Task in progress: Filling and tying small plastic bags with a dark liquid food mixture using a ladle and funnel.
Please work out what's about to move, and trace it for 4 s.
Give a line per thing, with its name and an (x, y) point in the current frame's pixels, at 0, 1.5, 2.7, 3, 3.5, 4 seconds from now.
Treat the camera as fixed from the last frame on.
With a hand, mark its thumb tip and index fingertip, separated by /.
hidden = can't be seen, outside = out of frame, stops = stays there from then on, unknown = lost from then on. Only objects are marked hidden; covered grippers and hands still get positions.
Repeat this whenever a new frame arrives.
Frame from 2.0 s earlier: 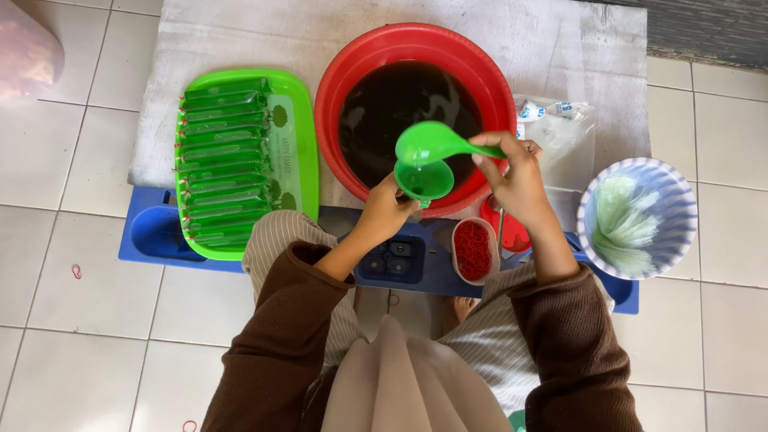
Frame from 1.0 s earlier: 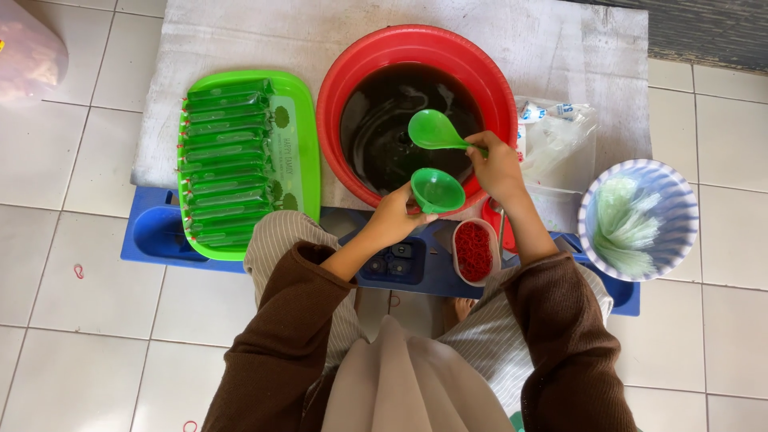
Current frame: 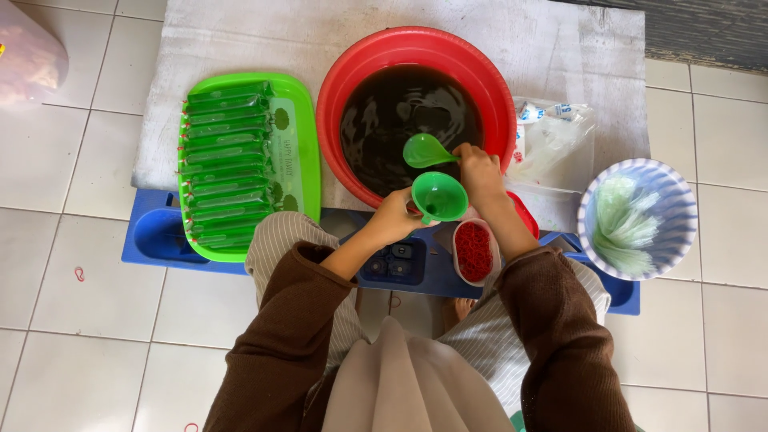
green plastic ladle: (432, 152) (434, 141) (439, 128) (438, 144) (441, 129) (450, 121)
green plastic funnel: (438, 197) (424, 174) (423, 167) stops
left hand: (440, 217)/(436, 199) (426, 194)/(410, 165) (426, 193)/(412, 167) (427, 194)/(414, 167) (424, 194)/(408, 169) (425, 191)/(407, 165)
right hand: (461, 163)/(457, 154) (466, 160)/(464, 149) (479, 140)/(479, 134) (465, 162)/(468, 156) (473, 144)/(477, 142) (491, 134)/(491, 132)

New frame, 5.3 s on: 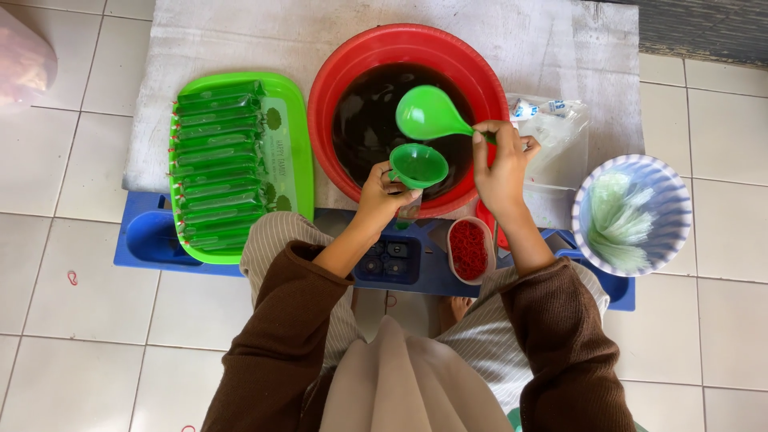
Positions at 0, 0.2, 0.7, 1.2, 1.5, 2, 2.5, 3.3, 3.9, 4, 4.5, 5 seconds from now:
green plastic ladle: (438, 116) (429, 140) (428, 131) (430, 131) (427, 138) (436, 139) (440, 135) (426, 134) (444, 136) (446, 129) (424, 161) (443, 130)
green plastic funnel: (418, 166) (416, 165) (420, 171) (416, 167) (420, 163) (416, 167) (416, 169) (415, 157) (420, 170) (418, 170) (423, 208) (417, 197)
left hand: (418, 192)/(399, 165) (418, 192)/(398, 164) (422, 198)/(400, 170) (419, 192)/(397, 165) (423, 189)/(399, 158) (421, 193)/(393, 160) (421, 192)/(395, 161) (416, 186)/(392, 155) (419, 191)/(400, 168) (420, 195)/(400, 169) (427, 221)/(421, 185) (423, 216)/(408, 183)
right hand: (477, 135)/(477, 132) (457, 155)/(460, 150) (460, 145)/(460, 143) (473, 140)/(471, 138) (457, 159)/(458, 154) (466, 151)/(465, 149) (482, 141)/(481, 135) (456, 157)/(456, 154) (487, 140)/(483, 134) (488, 137)/(486, 131) (450, 164)/(451, 160) (477, 145)/(475, 142)

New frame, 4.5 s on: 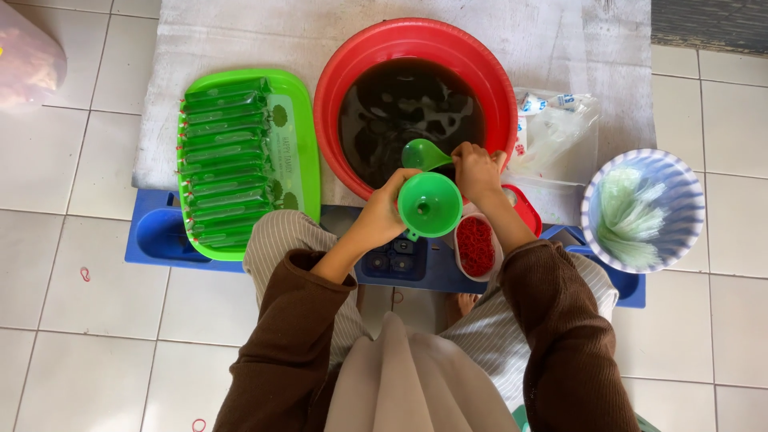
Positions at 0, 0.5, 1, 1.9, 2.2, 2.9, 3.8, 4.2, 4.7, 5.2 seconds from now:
green plastic ladle: (430, 156) (448, 124) (441, 139) (436, 131) (445, 151) (429, 161) (450, 151) (447, 132) (430, 155) (452, 141)
green plastic funnel: (428, 204) (422, 192) (421, 189) (425, 191) stops
left hand: (433, 217)/(427, 181) (428, 211)/(414, 178) (427, 204)/(410, 173) (429, 208)/(412, 174) (430, 208)/(413, 175) (427, 207)/(410, 175) (428, 207)/(413, 180) stops
right hand: (456, 159)/(457, 155) (483, 139)/(481, 136) (486, 144)/(481, 142) (473, 142)/(472, 141) (488, 153)/(482, 151) (454, 167)/(456, 164) (496, 149)/(492, 144) (486, 143)/(486, 140) (458, 159)/(461, 159) (491, 147)/(488, 148)

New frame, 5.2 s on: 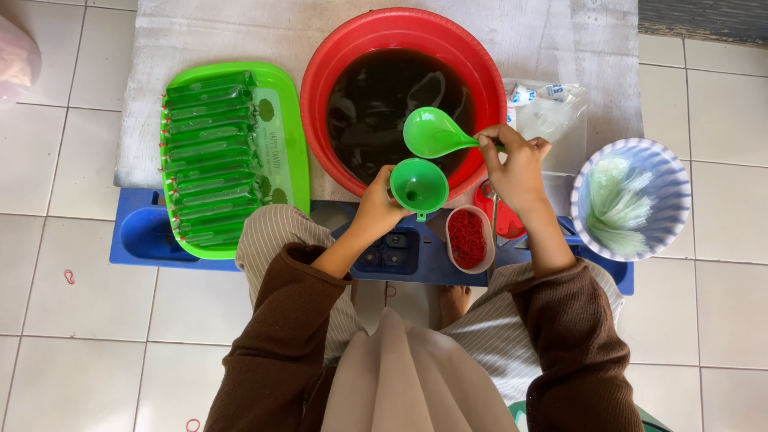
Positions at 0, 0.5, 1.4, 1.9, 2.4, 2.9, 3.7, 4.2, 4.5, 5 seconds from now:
green plastic ladle: (443, 134) (443, 126) (437, 129) (440, 144) (428, 152) (442, 131) (447, 165) (545, 161) (520, 211) (548, 223)
green plastic funnel: (419, 187) (416, 186) (417, 185) (417, 186) (417, 186) (417, 186) (420, 181) (489, 173) (524, 168) (542, 172)
narrow clear plastic bag: hidden hidden hidden hidden hidden hidden (399, 220) (456, 216) (498, 210) (505, 200)
left hand: (422, 203)/(405, 176) (420, 201)/(404, 175) (420, 200)/(405, 174) (420, 201)/(406, 175) (421, 201)/(406, 174) (422, 202)/(406, 174) (421, 200)/(405, 171) (480, 196)/(468, 160) (511, 192)/(500, 161) (515, 189)/(508, 167)
right hand: (482, 140)/(479, 141) (485, 134)/(481, 133) (473, 138)/(469, 139) (484, 140)/(480, 140) (454, 157)/(457, 154) (476, 140)/(474, 140) (469, 170)/(467, 166) (574, 181)/(576, 177) (547, 213)/(543, 213) (556, 202)/(558, 186)

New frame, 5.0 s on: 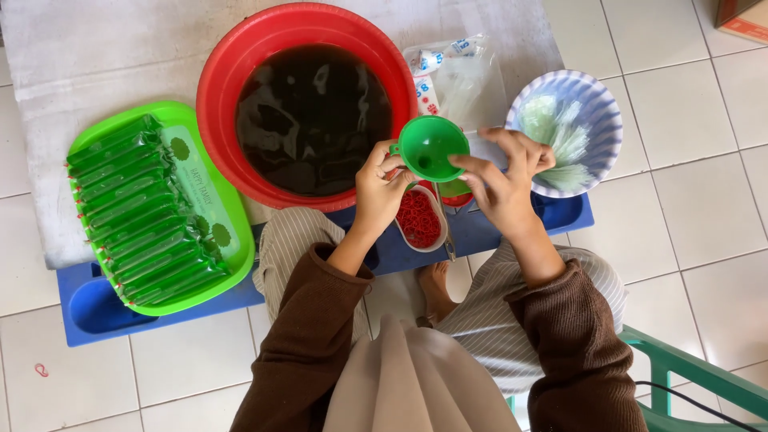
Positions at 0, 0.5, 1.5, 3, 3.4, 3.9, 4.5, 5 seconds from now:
green plastic funnel: (433, 149) (450, 145) hidden (462, 187) stops
narrow clear plastic bag: (416, 184) (420, 194) (409, 192) (340, 223) (344, 234) (350, 224) (360, 239) (370, 235)
left hand: (423, 170)/(408, 150) (438, 173)/(427, 158) (424, 173)/(415, 163) (347, 202)/(342, 199) (364, 213)/(358, 209) (353, 193)/(339, 197) (338, 193)/(343, 205) (350, 199)/(352, 211)
right hand: (455, 176)/(454, 157) (484, 143)/(486, 148) (445, 152)/(449, 139) (348, 197)/(350, 195) (344, 206)/(343, 201) (353, 207)/(340, 174) (353, 203)/(336, 230) (356, 208)/(352, 225)

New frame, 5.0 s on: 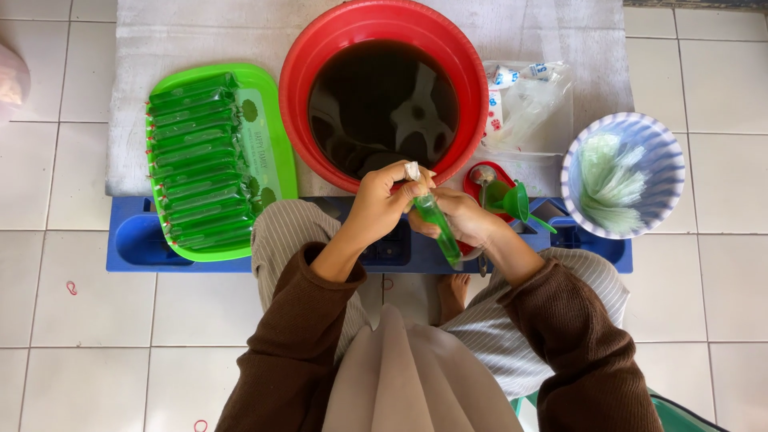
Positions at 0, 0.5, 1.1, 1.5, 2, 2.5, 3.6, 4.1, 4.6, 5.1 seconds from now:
narrow clear plastic bag: (434, 220) (447, 200) (447, 198) (445, 197) (442, 192) (425, 220) (399, 204) (389, 204) (435, 183) (432, 207)
red rubber band: hidden hidden hidden hidden hidden (466, 173) (414, 156) (436, 143) (403, 197) hidden
left hand: (430, 179)/(428, 192) (457, 193)/(452, 200) (455, 195)/(450, 200) (449, 190)/(444, 197) (448, 183)/(443, 192) (449, 204)/(443, 204) (412, 168)/(407, 172) (411, 142)/(405, 158) (418, 155)/(420, 154) (393, 144)/(394, 147)
right hand: (422, 193)/(413, 209) (474, 192)/(474, 198) (468, 207)/(470, 207) (458, 206)/(467, 203) (466, 210)/(466, 204) (474, 175)/(477, 174) (427, 147)/(420, 158) (492, 123)/(491, 140) (402, 219)/(393, 243) (418, 186)/(417, 188)

